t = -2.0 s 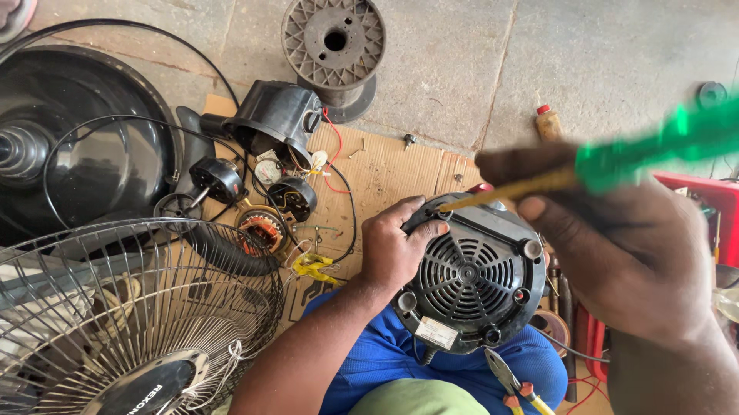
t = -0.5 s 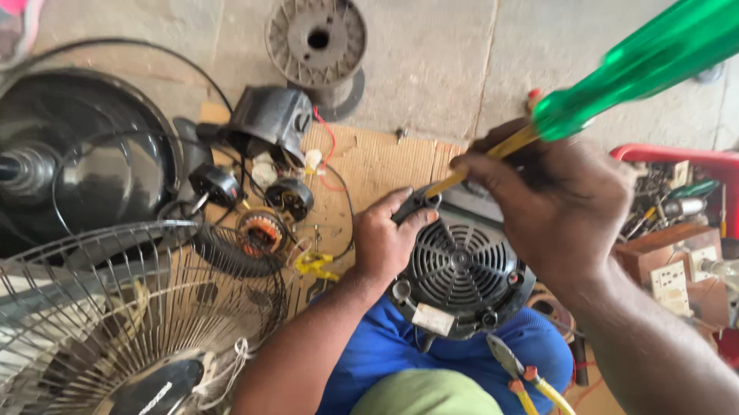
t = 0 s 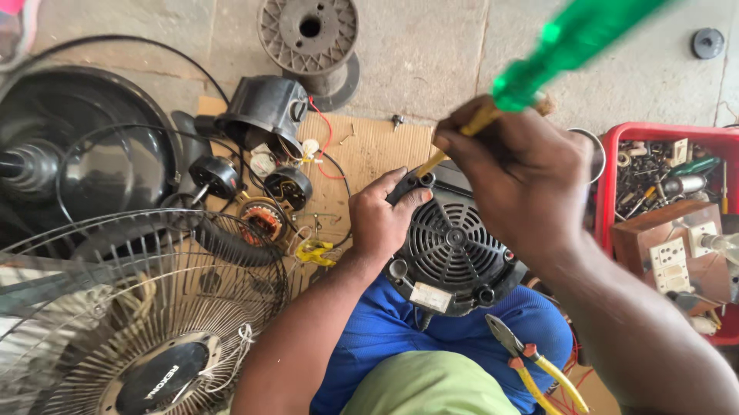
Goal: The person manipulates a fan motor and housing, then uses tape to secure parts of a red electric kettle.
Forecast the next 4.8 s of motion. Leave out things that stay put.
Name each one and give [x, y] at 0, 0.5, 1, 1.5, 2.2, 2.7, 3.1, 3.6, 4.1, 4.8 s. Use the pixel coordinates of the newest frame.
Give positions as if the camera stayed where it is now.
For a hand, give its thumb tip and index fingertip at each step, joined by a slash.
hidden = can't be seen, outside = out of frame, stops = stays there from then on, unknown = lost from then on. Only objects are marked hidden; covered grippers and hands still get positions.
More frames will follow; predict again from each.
green-handled screwdriver with yellow shaft: [502, 101] [678, 294] [664, 371] [618, 375] [589, 354] [595, 338] [577, 329] [577, 377] [556, 410] [544, 340]
red appliance housing with black vented base: [455, 239] [448, 229] [439, 219] [442, 221] [439, 221] [438, 221] [440, 222] [440, 224] [457, 246] [457, 246]
left hand: [429, 193]/[405, 170] [453, 292]/[465, 269] [440, 295]/[460, 284] [445, 298]/[463, 284] [443, 295]/[457, 282] [442, 294]/[456, 280] [442, 294]/[456, 279] [444, 293]/[456, 281] [488, 330]/[485, 309] [480, 317]/[495, 300]
right hand: [448, 134]/[456, 126] [680, 298]/[662, 287] [584, 365]/[607, 341] [559, 361]/[579, 357] [513, 346]/[539, 327] [521, 339]/[538, 309] [514, 338]/[536, 307] [541, 390]/[552, 391] [526, 396]/[514, 369] [531, 353]/[547, 332]

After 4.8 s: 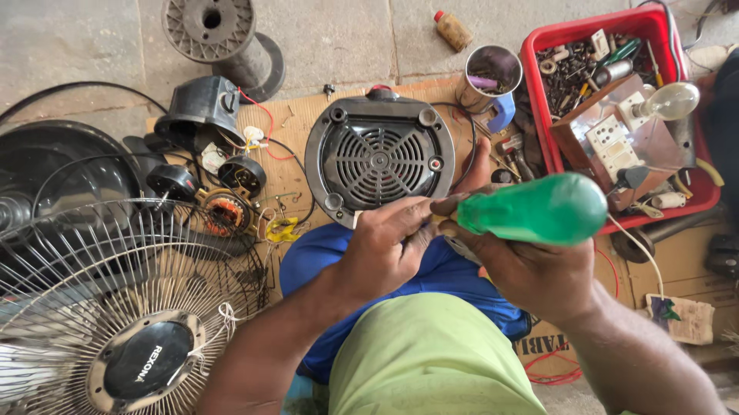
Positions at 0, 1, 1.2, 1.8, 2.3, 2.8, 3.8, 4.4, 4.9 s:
green-handled screwdriver with yellow shaft: [473, 213] [486, 199] [457, 206] [469, 171] [603, 32] [548, 39] [518, 78] [525, 53] [529, 63]
left hand: [435, 230]/[440, 207] [421, 219]/[420, 205] [419, 214]/[418, 198] [409, 210]/[417, 207] [450, 149]/[459, 127] [447, 143]/[452, 125] [453, 143]/[456, 117] [457, 111]/[469, 82] [459, 121]/[460, 120]
right hand: [467, 231]/[472, 204] [491, 177]/[511, 91] [497, 229]/[491, 168] [501, 186]/[531, 106] [552, 98]/[584, 44] [510, 85]/[518, 50] [482, 105]/[494, 83] [477, 85]/[498, 39] [499, 103]/[494, 68]

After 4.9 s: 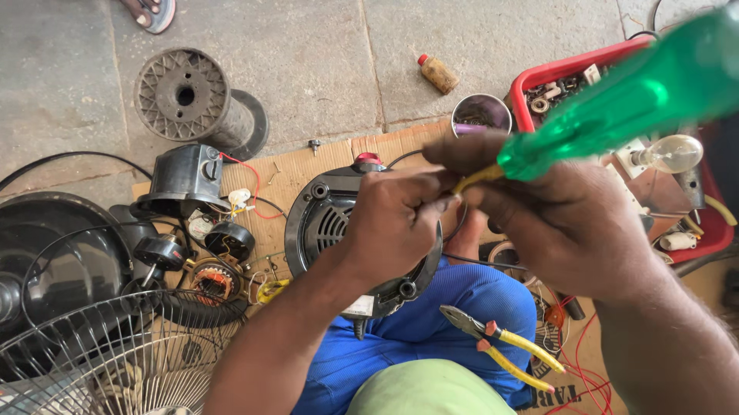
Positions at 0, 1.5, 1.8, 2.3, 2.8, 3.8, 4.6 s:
green-handled screwdriver with yellow shaft: [510, 163] [421, 202] [413, 226] [368, 222] [400, 220] [511, 213] [490, 227]
red appliance housing with black vented base: [363, 240] [308, 226] [305, 225] [301, 234] [308, 238] [351, 227] [357, 234]
left hand: [445, 198]/[446, 197] [301, 156]/[301, 153] [302, 155]/[307, 150] [312, 191]/[310, 176] [338, 209]/[345, 191] [436, 248]/[401, 186] [445, 254]/[404, 196]
right hand: [482, 203]/[474, 167] [411, 182]/[404, 173] [393, 201]/[389, 188] [330, 210]/[324, 200] [361, 216]/[360, 211] [502, 183]/[511, 155] [483, 236]/[468, 231]

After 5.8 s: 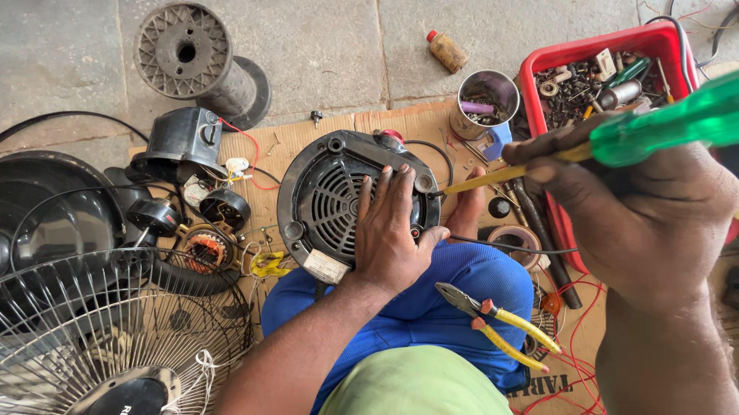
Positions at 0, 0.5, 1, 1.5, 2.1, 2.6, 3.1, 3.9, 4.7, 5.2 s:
green-handled screwdriver with yellow shaft: [591, 149] [559, 155] [568, 134] [595, 136] [588, 134] [564, 146] [585, 108] [531, 128] [556, 107] [568, 98]
red appliance housing with black vented base: [358, 207] [358, 208] [358, 207] [358, 207] [363, 198] [387, 188] [378, 192] [361, 197] [365, 194] [364, 191]
left hand: [445, 232]/[407, 169] [444, 232]/[408, 169] [446, 229]/[410, 167] [445, 226]/[410, 166] [453, 226]/[416, 163] [474, 218]/[441, 157] [457, 203]/[427, 160] [450, 183]/[446, 168] stops
right hand: [554, 171]/[577, 151] [502, 161]/[527, 141] [500, 146]/[536, 125] [492, 133]/[527, 112] [526, 161]/[534, 136] [562, 132]/[564, 128] [523, 132]/[535, 123] [654, 64]/[685, 1] [581, 79]/[592, 32] [573, 83]/[585, 40]

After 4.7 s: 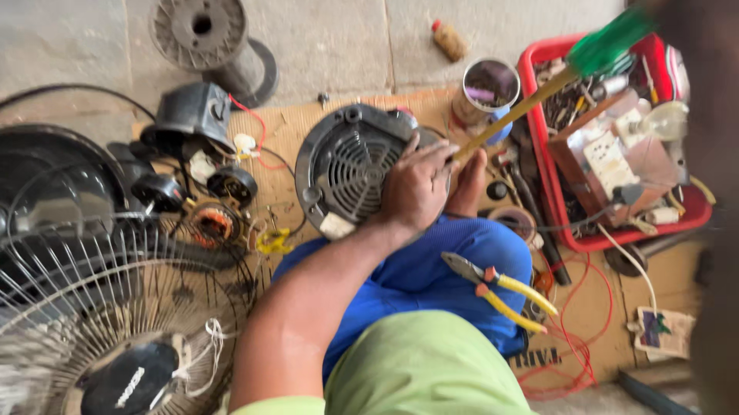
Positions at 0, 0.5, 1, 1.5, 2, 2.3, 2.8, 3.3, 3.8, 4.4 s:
green-handled screwdriver with yellow shaft: [568, 74] [580, 64] [529, 70] [566, 77] [561, 82] [563, 71] [545, 80] [558, 76] [575, 56] [513, 115]
red appliance housing with black vented base: [372, 173] [370, 170] [370, 174] [374, 169] [372, 169] [372, 170] [373, 171] [371, 170] [378, 167] [397, 168]
left hand: [451, 163]/[454, 147] [450, 160]/[453, 146] [446, 156]/[456, 138] [448, 157]/[459, 140] [383, 256]/[379, 175] [385, 256]/[370, 171] [389, 248]/[369, 166] [385, 254]/[366, 170] [381, 230]/[350, 186] [360, 214]/[331, 196]
right hand: [592, 46]/[603, 4] [586, 49]/[597, 11] outside [585, 59]/[592, 26] [589, 49]/[592, 20] [590, 49]/[596, 20] [599, 26]/outside [599, 54]/[607, 31] [601, 20]/[606, 7] [523, 119]/[512, 103]

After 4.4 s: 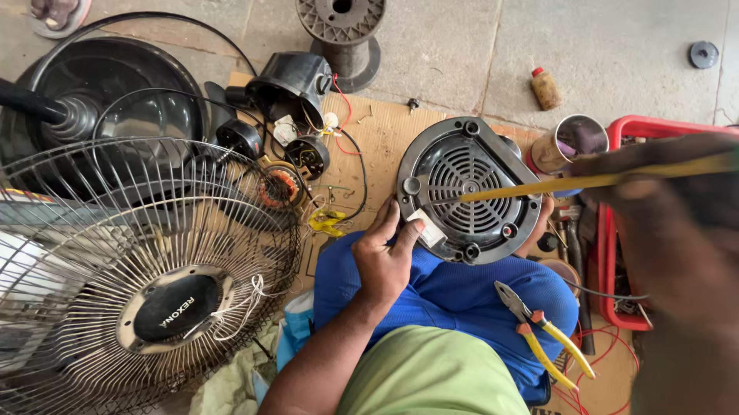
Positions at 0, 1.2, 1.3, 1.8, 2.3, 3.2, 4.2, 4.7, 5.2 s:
green-handled screwdriver with yellow shaft: [635, 176] [548, 111] [547, 132] [554, 157] [536, 128] [530, 125] [473, 153] [458, 125] [447, 122]
left hand: [419, 221]/[395, 197] [423, 221]/[399, 197] [423, 222]/[399, 198] [425, 220]/[402, 198] [431, 214]/[406, 192] [429, 217]/[406, 194] [423, 189]/[416, 178] [422, 220]/[395, 200] [412, 217]/[387, 196]
right hand: [645, 183]/[638, 166] [475, 142]/[490, 102] [477, 152]/[481, 124] [490, 178]/[478, 140] [485, 147]/[492, 129] [475, 156]/[482, 135] [522, 142]/[575, 35] [457, 76]/outside [473, 90]/[487, 45]

